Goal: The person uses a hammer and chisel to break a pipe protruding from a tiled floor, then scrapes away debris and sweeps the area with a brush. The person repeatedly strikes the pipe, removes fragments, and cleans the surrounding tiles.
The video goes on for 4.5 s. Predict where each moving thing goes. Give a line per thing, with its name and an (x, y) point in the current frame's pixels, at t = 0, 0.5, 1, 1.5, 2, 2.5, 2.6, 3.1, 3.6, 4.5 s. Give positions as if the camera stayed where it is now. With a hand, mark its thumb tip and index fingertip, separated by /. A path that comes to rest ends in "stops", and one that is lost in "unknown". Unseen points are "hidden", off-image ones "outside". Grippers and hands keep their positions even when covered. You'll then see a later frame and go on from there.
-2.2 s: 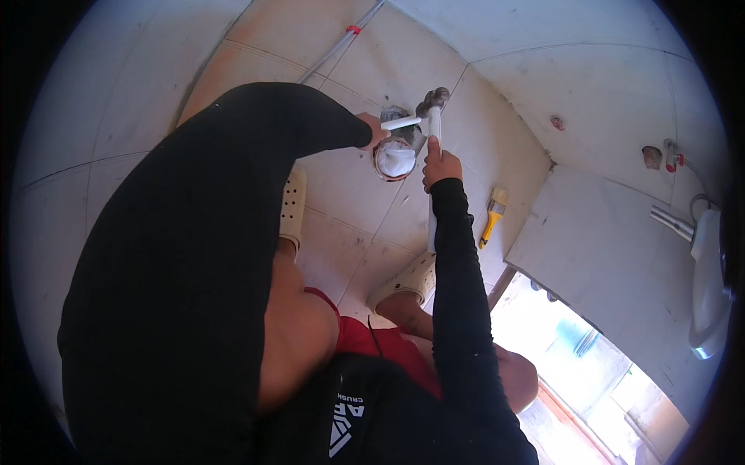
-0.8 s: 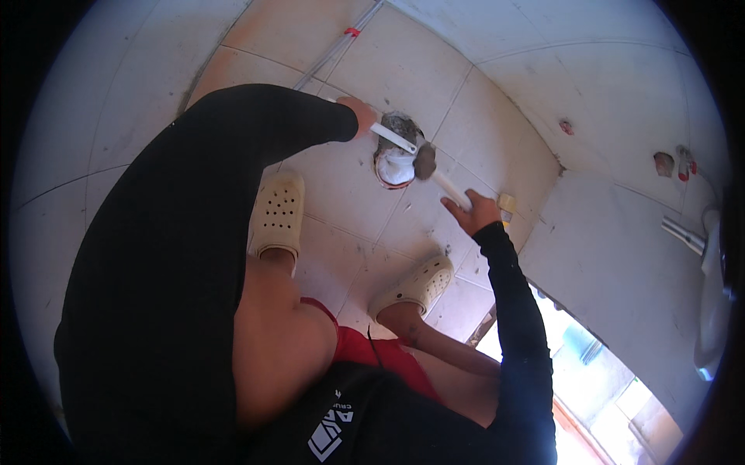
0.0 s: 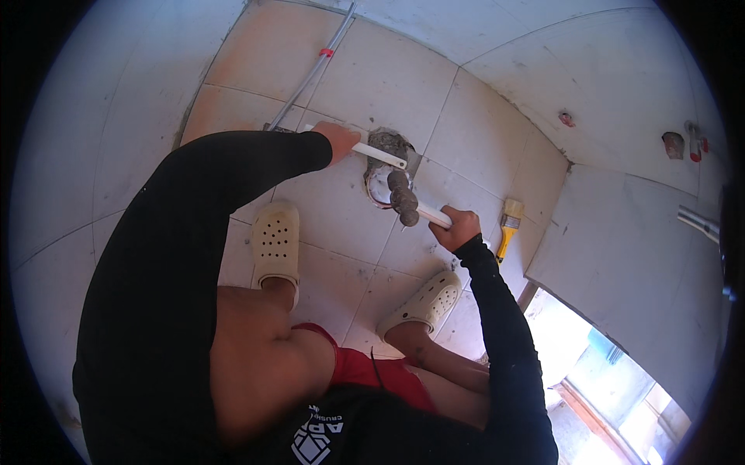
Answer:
ball-peen hammer with white handle: (426, 210) (427, 211) (436, 199) (437, 195) (435, 192) (427, 172) (427, 169) (428, 170) (422, 166) (427, 178)
chisel with white pipe handle: (370, 151) (371, 151) (373, 149) (378, 135) (381, 140) stops
left hand: (349, 151)/(348, 143) (350, 147)/(349, 142) (355, 145)/(353, 141) (363, 144)/(352, 135) (369, 152)/(357, 146) (363, 156)/(355, 150) (363, 156)/(355, 148) (363, 155)/(356, 150) (367, 160)/(357, 153) (371, 159)/(361, 152)
right hand: (431, 225)/(439, 221) (430, 224)/(437, 220) (431, 212)/(436, 213) (425, 217)/(434, 224) (418, 202)/(428, 218) (419, 177)/(416, 197) (423, 172)/(418, 192) (423, 164)/(421, 188) (418, 160)/(416, 187) (426, 169)/(418, 196)

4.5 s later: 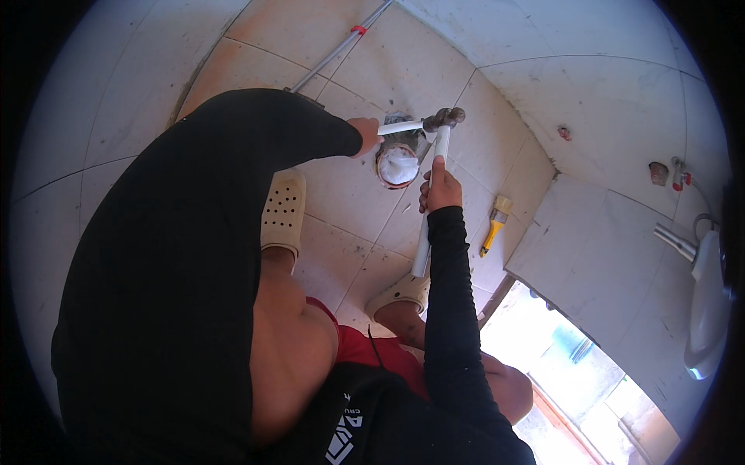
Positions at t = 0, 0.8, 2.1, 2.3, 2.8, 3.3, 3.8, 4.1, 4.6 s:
ball-peen hammer with white handle: (439, 165) (444, 153) (448, 138) (441, 149) (449, 163) (466, 236) (451, 234) stops
chisel with white pipe handle: (396, 128) (399, 130) (403, 128) (404, 130) (401, 132) (388, 94) (337, 153) (279, 176) (270, 198)
left hand: (381, 140)/(370, 132) (380, 140)/(371, 133) (381, 148)/(368, 143) (382, 149)/(369, 143) (380, 148)/(367, 140) (373, 105)/(351, 99) (310, 162)/(302, 146) (254, 198)/(247, 182) (249, 220)/(237, 205)
right hand: (441, 157)/(427, 181) (441, 148)/(433, 170) (443, 129)/(439, 153) (436, 140)/(434, 165) (442, 164)/(448, 182) (463, 241)/(472, 243) (487, 203)/(485, 203) (401, 197)/(406, 193) (338, 203)/(340, 199)

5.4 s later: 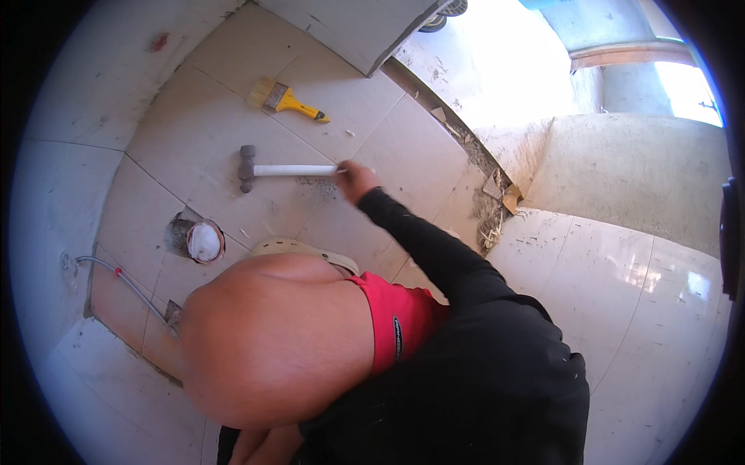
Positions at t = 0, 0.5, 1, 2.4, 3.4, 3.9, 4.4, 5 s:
chisel with white pipe handle: hidden hidden hidden (233, 331) (236, 304) (235, 308) hidden hidden
flat brown cardboard-like scrap: (512, 198) (511, 196) (515, 194) (106, 378) (142, 311) (147, 310) (142, 316) (148, 311)
left hand: (309, 454)/(291, 421) (320, 411)/(305, 385) (341, 343)/(322, 316) (236, 359)/(229, 355) (236, 313)/(234, 318) (232, 314)/(233, 321) unknown
right hand: (337, 176)/(341, 172) (500, 207)/(511, 199) (513, 204)/(515, 205) (171, 211)/(164, 209) (186, 205)/(182, 195) (183, 204)/(186, 198) (179, 210)/(179, 202) (183, 211)/(192, 201)

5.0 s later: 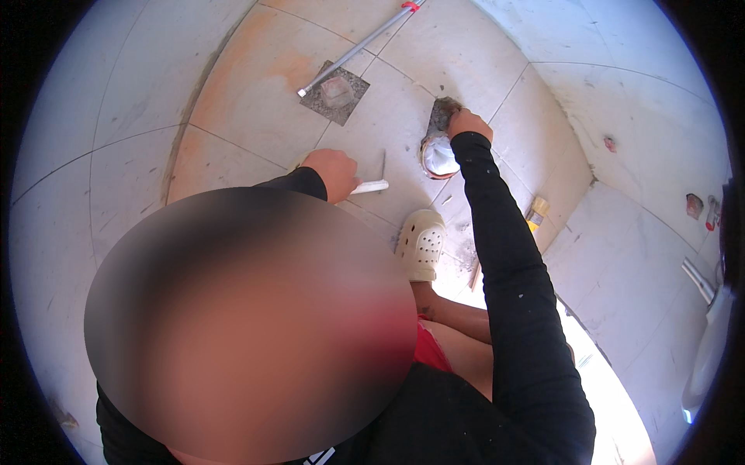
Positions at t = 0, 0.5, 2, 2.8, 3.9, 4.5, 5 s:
chisel with white pipe handle: hidden hidden hidden hidden hidden (355, 181) (339, 177)
flat brown cardboard-like scrap: (449, 109) (451, 107) (446, 103) (443, 103) (463, 118) (581, 215) (499, 343)
right hand: (458, 112)/(461, 121) (455, 114)/(457, 114) (444, 110)/(446, 107) (442, 111)/(442, 106) (462, 127)/(452, 112) (578, 224)/(570, 206) (498, 343)/(499, 337)

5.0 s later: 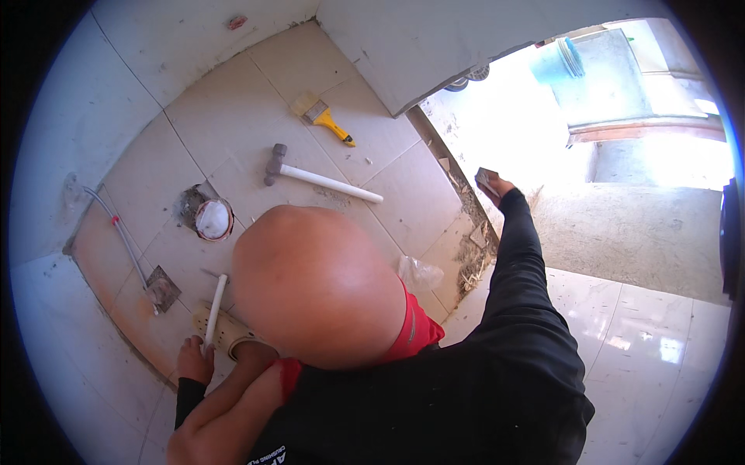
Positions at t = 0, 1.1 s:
chisel with white pipe handle: (215, 309) (222, 292)
flat brown cardboard-like scrap: (487, 178) (197, 180)
left hand: (208, 349)/(200, 345) (219, 305)/(218, 316)
right hand: (485, 180)/(480, 174) (189, 176)/(186, 177)

